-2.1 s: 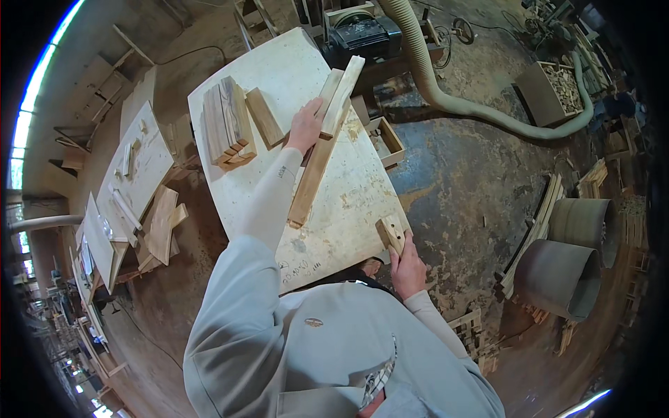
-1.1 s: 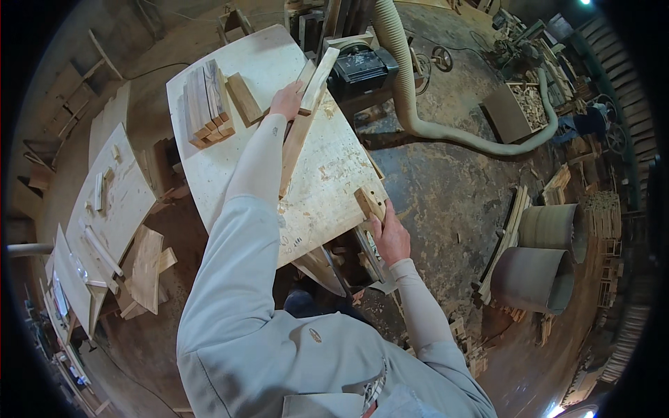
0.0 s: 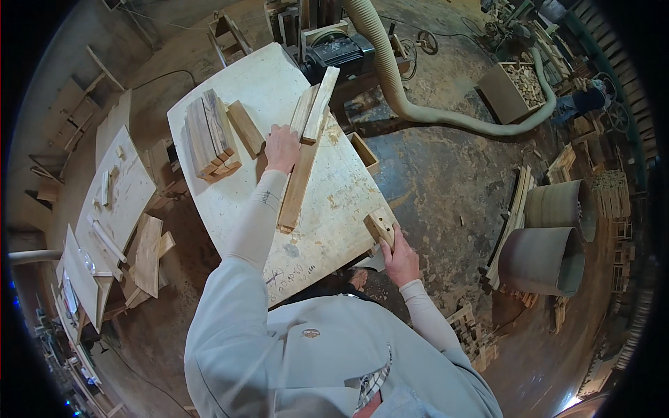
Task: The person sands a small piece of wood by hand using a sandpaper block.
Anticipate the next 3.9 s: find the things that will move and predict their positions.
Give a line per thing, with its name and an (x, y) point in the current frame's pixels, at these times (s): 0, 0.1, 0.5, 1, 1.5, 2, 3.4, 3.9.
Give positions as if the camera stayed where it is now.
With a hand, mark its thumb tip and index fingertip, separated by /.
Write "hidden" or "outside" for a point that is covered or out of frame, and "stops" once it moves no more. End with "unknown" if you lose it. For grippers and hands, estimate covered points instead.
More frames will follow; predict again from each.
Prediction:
small pale wood block: (300, 113) (301, 113) (306, 104) (306, 99) (303, 96) (301, 96) (309, 98) (309, 94)
left hand: (293, 133)/(288, 129) (294, 135)/(288, 132) (300, 122)/(294, 118) (303, 111)/(296, 107) (304, 101)/(295, 97) (302, 100)/(296, 95) (306, 108)/(300, 105) (308, 100)/(302, 97)

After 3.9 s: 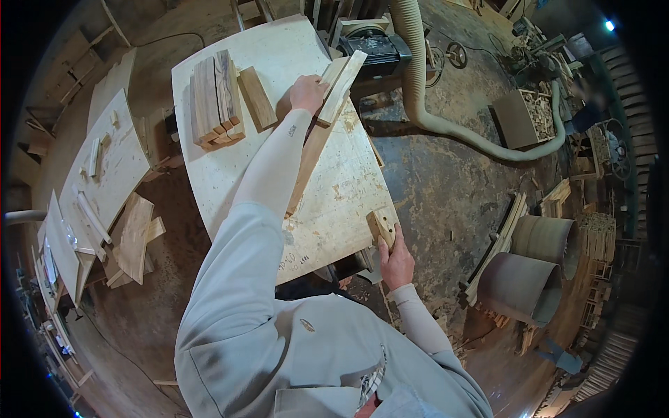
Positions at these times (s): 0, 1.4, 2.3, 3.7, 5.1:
left hand: (327, 83)/(321, 79) (328, 79)/(321, 75) (318, 94)/(312, 93) (328, 68)/(323, 69) (325, 85)/(319, 88)

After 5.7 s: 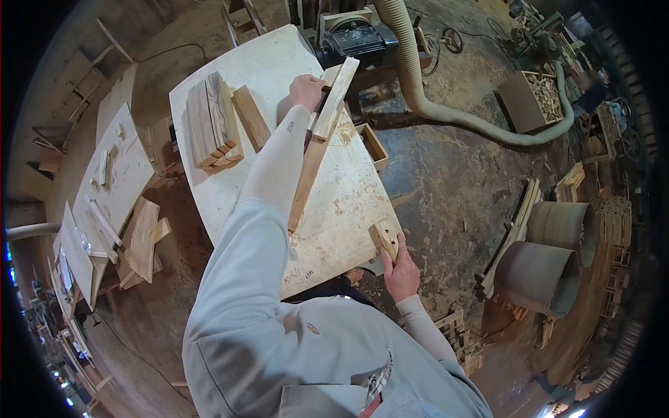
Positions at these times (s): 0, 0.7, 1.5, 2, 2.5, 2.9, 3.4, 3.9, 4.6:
small pale wood block: (328, 78) (330, 69) (326, 73) (331, 81) (351, 128) (371, 230) (552, 138) hidden hidden
small brown wood block: (252, 118) (252, 118) (252, 118) (252, 118) (252, 118) (252, 118) (252, 118) (252, 118) (277, 104)
sliding plywood table with fence and handle: (287, 164) (286, 158) (283, 159) (287, 162) (294, 167) (284, 170) (284, 170) (295, 176) (283, 172)
left hand: (324, 82)/(321, 84) (324, 72)/(319, 73) (320, 74)/(317, 76) (332, 88)/(336, 77) (359, 133)/(359, 121) (365, 242)/(368, 220) (314, 245)/(313, 233) (280, 178)/(269, 163) (286, 126)/(269, 115)
right hand: (385, 254)/(402, 236) (384, 249)/(401, 231) (385, 248)/(401, 230) (391, 253)/(407, 235) (397, 254)/(415, 238) (377, 233)/(378, 224) (551, 137)/(550, 135) (396, 254)/(408, 231) (386, 259)/(407, 234)

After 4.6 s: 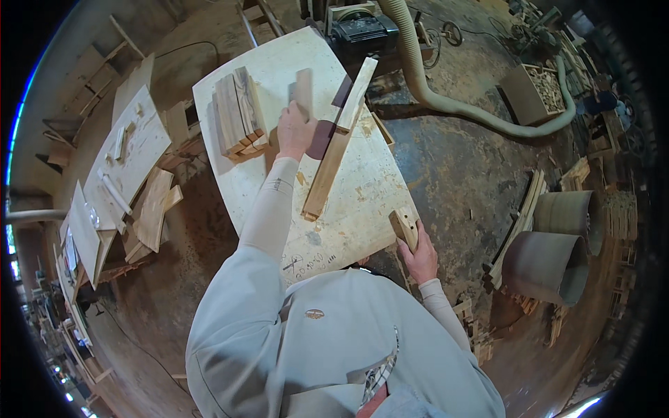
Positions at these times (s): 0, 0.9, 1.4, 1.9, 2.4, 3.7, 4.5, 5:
small brown wood block: (301, 96) (340, 91) (338, 88) (339, 85) (334, 67) (319, 120) (355, 98) (341, 74)
sliding plywood table with fence and handle: (306, 160) (311, 158) (312, 157) (313, 153) (319, 138) (318, 181) (325, 174) (310, 145)
left hand: (309, 116)/(292, 106) (332, 103)/(325, 98) (330, 100)/(322, 94) (334, 94)/(326, 88) (327, 72)/(324, 68) (316, 126)/(315, 116) (346, 107)/(341, 105) (336, 79)/(328, 76)
right hand: (402, 243)/(421, 220) (403, 238)/(411, 243) (399, 233)/(406, 238) (402, 227)/(408, 230) (401, 214)/(401, 217) (412, 259)/(403, 251) (411, 253)/(415, 255) (402, 229)/(407, 232)

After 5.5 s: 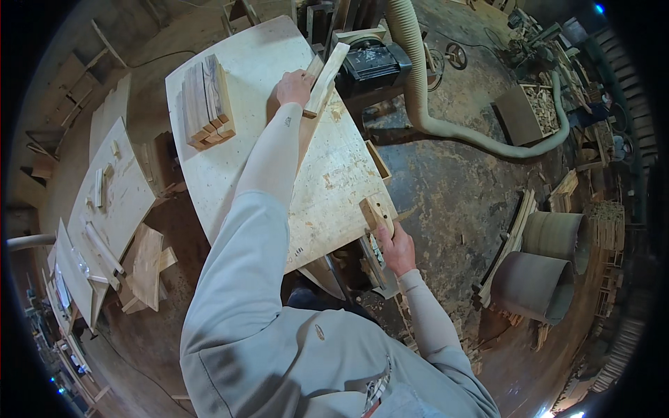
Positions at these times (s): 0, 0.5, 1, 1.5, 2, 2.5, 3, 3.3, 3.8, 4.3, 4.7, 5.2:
small brown wood block: (311, 73) (319, 87) (331, 117) (336, 111) (329, 90) (317, 71) (318, 78) (318, 85) (336, 112) (336, 100) (326, 82) (317, 67)
sliding plywood table with fence and handle: (279, 145) (284, 164) (294, 190) (294, 190) (289, 171) (283, 149) (283, 156) (289, 170) (296, 191) (293, 186) (285, 169) (282, 148)
left hand: (313, 76)/(306, 74) (320, 95)/(313, 88) (318, 122)/(310, 114) (329, 117)/(324, 118) (324, 95)/(318, 97) (310, 73)/(308, 76) (316, 80)/(312, 81) (314, 89)/(309, 83) (331, 118)/(325, 120) (330, 105)/(325, 107) (321, 85)/(315, 88) (313, 66)/(310, 69)
right hand: (381, 225)/(387, 232) (389, 244)/(395, 248) (399, 273)/(403, 275) (398, 281)/(403, 282) (393, 260)/(398, 264) (384, 229)/(390, 234) (388, 237)/(393, 237) (392, 255)/(397, 256) (398, 278)/(403, 279) (396, 278)/(402, 281) (389, 256)/(395, 260) (383, 228)/(389, 234)

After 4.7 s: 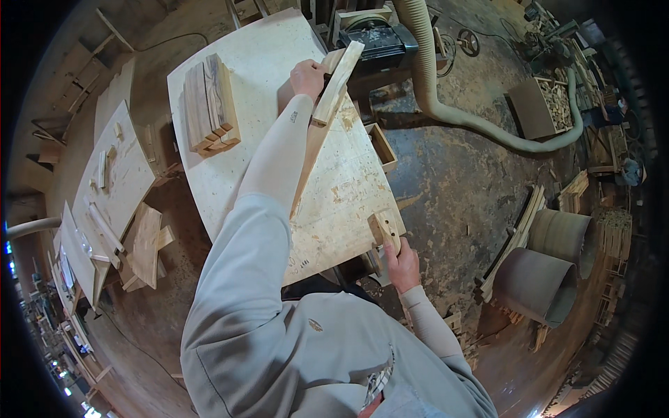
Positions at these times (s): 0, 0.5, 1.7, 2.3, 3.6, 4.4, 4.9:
small brown wood block: (330, 62) (322, 47) (402, 246) (556, 183) hidden hidden hidden
small brown wood block: hidden hidden hidden hidden (223, 96) (266, 91) (295, 86)
small tan wood block: hidden hidden hidden hidden (211, 101) (249, 108) (249, 108)
sliding plywood table with fence and handle: (287, 148) (285, 127) (276, 156) (276, 156) (284, 164) (292, 164) (292, 163)
left hand: (325, 65)/(320, 68) (319, 46)/(316, 50) (388, 243)/(396, 232) (386, 263)/(389, 248) (243, 129)/(223, 114) (290, 118)/(290, 100) (304, 112)/(295, 91)
right hand: (387, 242)/(393, 246) (382, 212)/(389, 219) (419, 252)/(431, 230) (558, 200)/(553, 200) (391, 255)/(408, 235) (394, 256)/(416, 235) (396, 259)/(417, 240)

